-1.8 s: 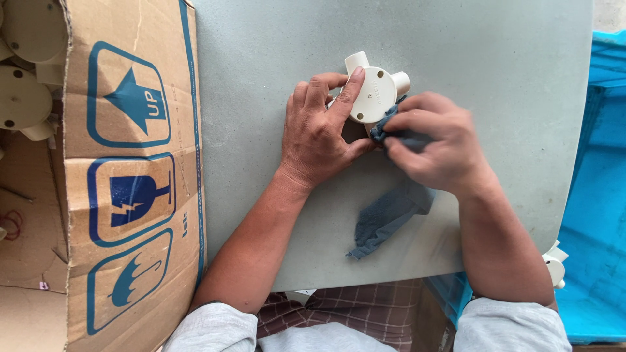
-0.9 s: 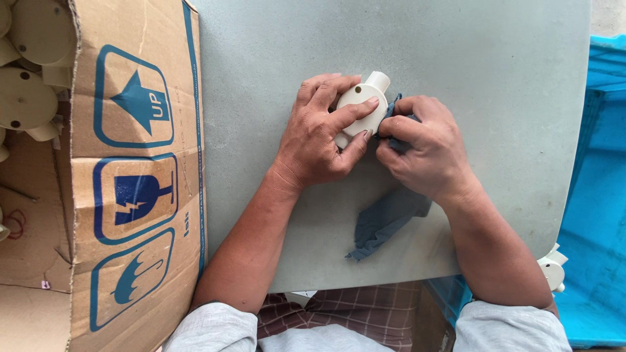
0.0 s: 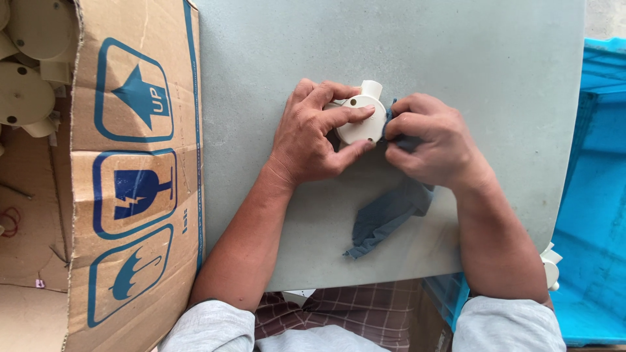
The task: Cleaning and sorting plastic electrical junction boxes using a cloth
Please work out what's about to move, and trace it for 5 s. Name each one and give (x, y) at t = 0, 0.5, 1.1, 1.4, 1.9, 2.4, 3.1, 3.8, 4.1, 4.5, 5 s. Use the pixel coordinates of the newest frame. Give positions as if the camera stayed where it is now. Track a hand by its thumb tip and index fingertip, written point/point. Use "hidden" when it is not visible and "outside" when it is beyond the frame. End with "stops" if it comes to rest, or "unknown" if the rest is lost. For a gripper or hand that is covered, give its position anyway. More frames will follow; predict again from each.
left hand: (370, 145)/(372, 113) (371, 168)/(375, 112) (373, 162)/(371, 104) (381, 161)/(369, 101) (377, 162)/(369, 99) (371, 156)/(378, 110) (370, 148)/(380, 110) (359, 149)/(378, 104) (360, 151)/(380, 108) (366, 162)/(382, 100) (367, 149)/(374, 90)
right hand: (392, 141)/(388, 140) (402, 135)/(400, 121) (395, 137)/(400, 129) (380, 157)/(382, 153) (379, 148)/(381, 144) (377, 155)/(378, 149) (381, 162)/(377, 153) (395, 140)/(407, 140) (371, 148)/(386, 152) (391, 146)/(397, 144) (377, 155)/(378, 152)

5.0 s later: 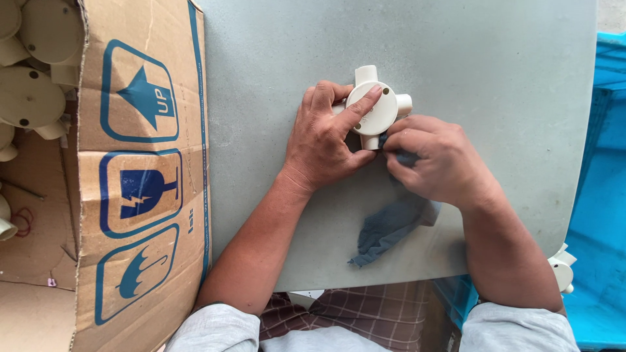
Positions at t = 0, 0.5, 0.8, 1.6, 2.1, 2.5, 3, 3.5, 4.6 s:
white four-way plastic junction box: (372, 108) (374, 102) (382, 129) (364, 132) (375, 135) (376, 133) (379, 129) stops
blue-grey cloth: (411, 203) (434, 194) (430, 192) (396, 188) (405, 190) (405, 191) (396, 208) (391, 211) (404, 203)
left hand: (373, 148)/(379, 89) (388, 155)/(369, 87) (361, 118)/(370, 127) (374, 162)/(371, 100) (380, 173)/(376, 102) (378, 172)/(372, 108) (376, 173)/(371, 108) (370, 166)/(370, 102) (385, 166)/(374, 100)
right hand: (383, 155)/(384, 151) (413, 157)/(429, 116) (432, 144)/(432, 119) (374, 136)/(380, 118) (381, 131)/(392, 115) (380, 132)/(388, 115) (370, 168)/(366, 155) (373, 178)/(359, 167) (384, 142)/(378, 124)

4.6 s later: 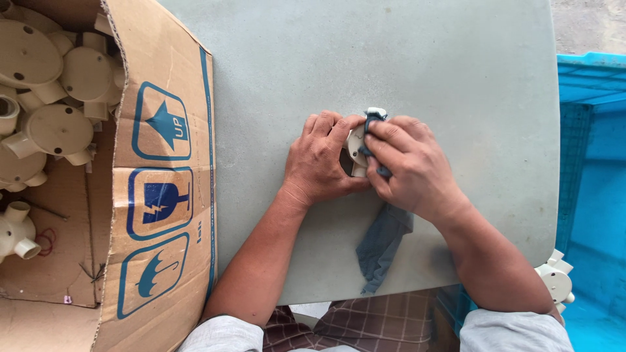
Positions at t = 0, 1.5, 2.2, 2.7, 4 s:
white four-way plastic junction box: (364, 145) (364, 146) (366, 147) (364, 146) (353, 326)
blue-grey cloth: (390, 210) (391, 217) (389, 219) (383, 226) (419, 279)
left hand: (374, 179)/(360, 121) (367, 179)/(363, 118) (373, 187)/(366, 122) (362, 172)/(357, 125) outside/(325, 321)
right hand: (370, 157)/(364, 142) (381, 161)/(377, 159) (375, 169)/(367, 159) (361, 183)/(354, 176) outside/(391, 305)

